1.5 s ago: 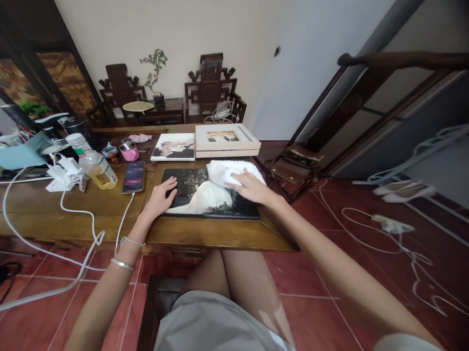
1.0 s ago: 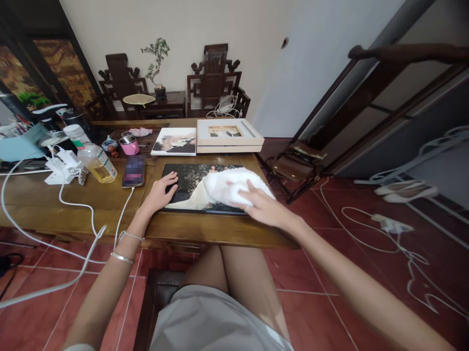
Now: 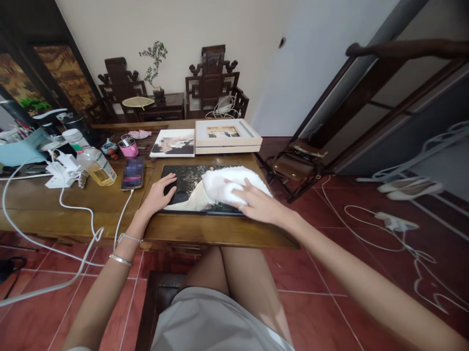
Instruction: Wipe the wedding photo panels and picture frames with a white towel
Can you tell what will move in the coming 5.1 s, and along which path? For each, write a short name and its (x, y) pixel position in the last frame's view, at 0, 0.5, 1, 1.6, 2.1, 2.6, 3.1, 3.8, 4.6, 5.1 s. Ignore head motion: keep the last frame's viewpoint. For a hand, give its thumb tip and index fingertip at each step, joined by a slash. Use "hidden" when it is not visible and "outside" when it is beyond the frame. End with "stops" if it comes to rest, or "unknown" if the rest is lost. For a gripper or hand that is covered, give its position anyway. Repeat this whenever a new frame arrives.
white towel: (235, 185) (234, 178) (232, 177) (240, 202) (221, 166) (219, 204) (208, 174) (216, 167) (210, 169) (216, 166)
right hand: (235, 203)/(230, 205) (231, 194)/(224, 193) (228, 190)/(223, 192) (245, 227)/(234, 229) (211, 175)/(207, 173) (226, 231)/(208, 228) (200, 187)/(192, 183) (204, 177)/(199, 173) (193, 169)/(193, 172) (206, 167)/(204, 163)

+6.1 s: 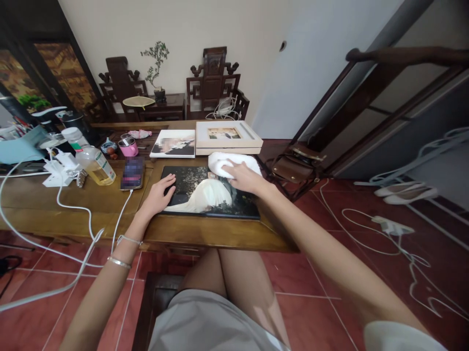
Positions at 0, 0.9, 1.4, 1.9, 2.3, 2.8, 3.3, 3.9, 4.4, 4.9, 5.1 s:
white towel: (234, 167) (233, 165) (247, 218) (231, 168) (239, 215) (220, 170) (216, 192) (210, 204) (211, 169) (205, 203) (227, 188)
right hand: (232, 178)/(221, 174) (238, 179)/(221, 177) (271, 249)/(242, 250) (235, 185)/(218, 180) (255, 246)/(226, 245) (218, 185)/(203, 180) (215, 214)/(197, 206) (206, 230)/(195, 225) (195, 181)/(192, 176) (213, 230)/(200, 231) (220, 207)/(214, 204)

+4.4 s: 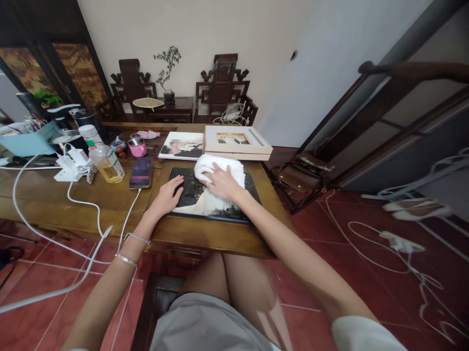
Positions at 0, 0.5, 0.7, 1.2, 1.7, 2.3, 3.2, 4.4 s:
white towel: (220, 173) (214, 206) (236, 192) (190, 170) (247, 184) (242, 173) (244, 172) (246, 187)
right hand: (203, 183)/(200, 178) (221, 233)/(208, 234) (229, 211)/(221, 207) (177, 171)/(174, 165) (242, 202)/(237, 203) (232, 184)/(227, 182) (234, 183)/(229, 182) (238, 205)/(233, 204)

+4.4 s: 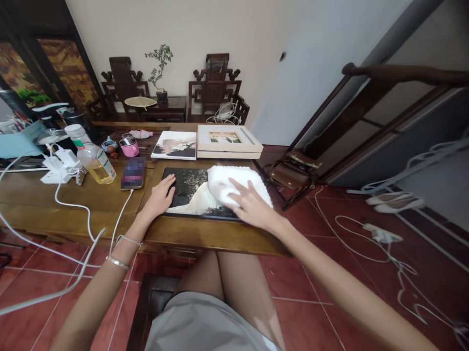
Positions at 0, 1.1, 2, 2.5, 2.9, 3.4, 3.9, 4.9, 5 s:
white towel: (237, 186) (227, 209) (217, 198) (201, 185) (242, 192) (194, 194) (221, 181) (238, 194) (240, 211)
left hand: (174, 187)/(177, 179) (172, 189)/(178, 179) (172, 189)/(178, 179) (172, 189)/(179, 179) (172, 189)/(178, 179) (164, 176)/(170, 170) (176, 187)/(179, 181) (173, 187)/(176, 178) (173, 187)/(176, 179)
right hand: (230, 204)/(225, 203) (229, 235)/(220, 237) (215, 220)/(204, 217) (193, 202)/(185, 198) (232, 208)/(226, 206) (186, 217)/(175, 214) (208, 189)/(203, 188) (234, 214)/(229, 215) (239, 234)/(233, 238)

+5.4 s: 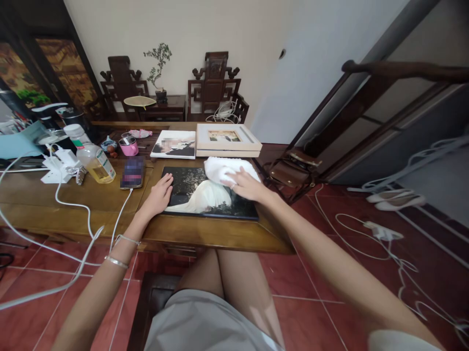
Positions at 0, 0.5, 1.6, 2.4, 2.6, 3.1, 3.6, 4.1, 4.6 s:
white towel: (231, 172) (238, 204) (235, 209) (238, 204) (240, 203) (224, 180) (223, 178) (216, 194) (220, 169)
right hand: (223, 181)/(220, 184) (236, 224)/(231, 226) (239, 234)/(234, 240) (236, 225)/(229, 227) (237, 221)/(233, 223) (213, 195)/(209, 192) (214, 192)/(210, 188) (213, 214)/(204, 214) (209, 180)/(207, 177)

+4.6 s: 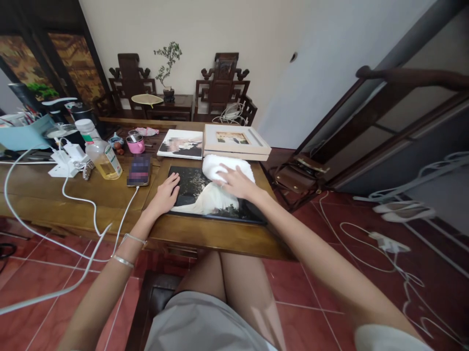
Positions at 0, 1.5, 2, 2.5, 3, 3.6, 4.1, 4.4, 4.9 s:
white towel: (228, 171) (221, 206) (211, 170) (223, 170) (245, 197) (243, 178) (239, 184) (238, 171) (239, 203)
right hand: (216, 181)/(213, 177) (222, 229)/(216, 231) (196, 169)/(194, 167) (214, 172)/(210, 170) (239, 215)/(238, 217) (233, 190)/(228, 190) (232, 199)/(227, 199) (228, 177)/(225, 176) (236, 222)/(228, 221)

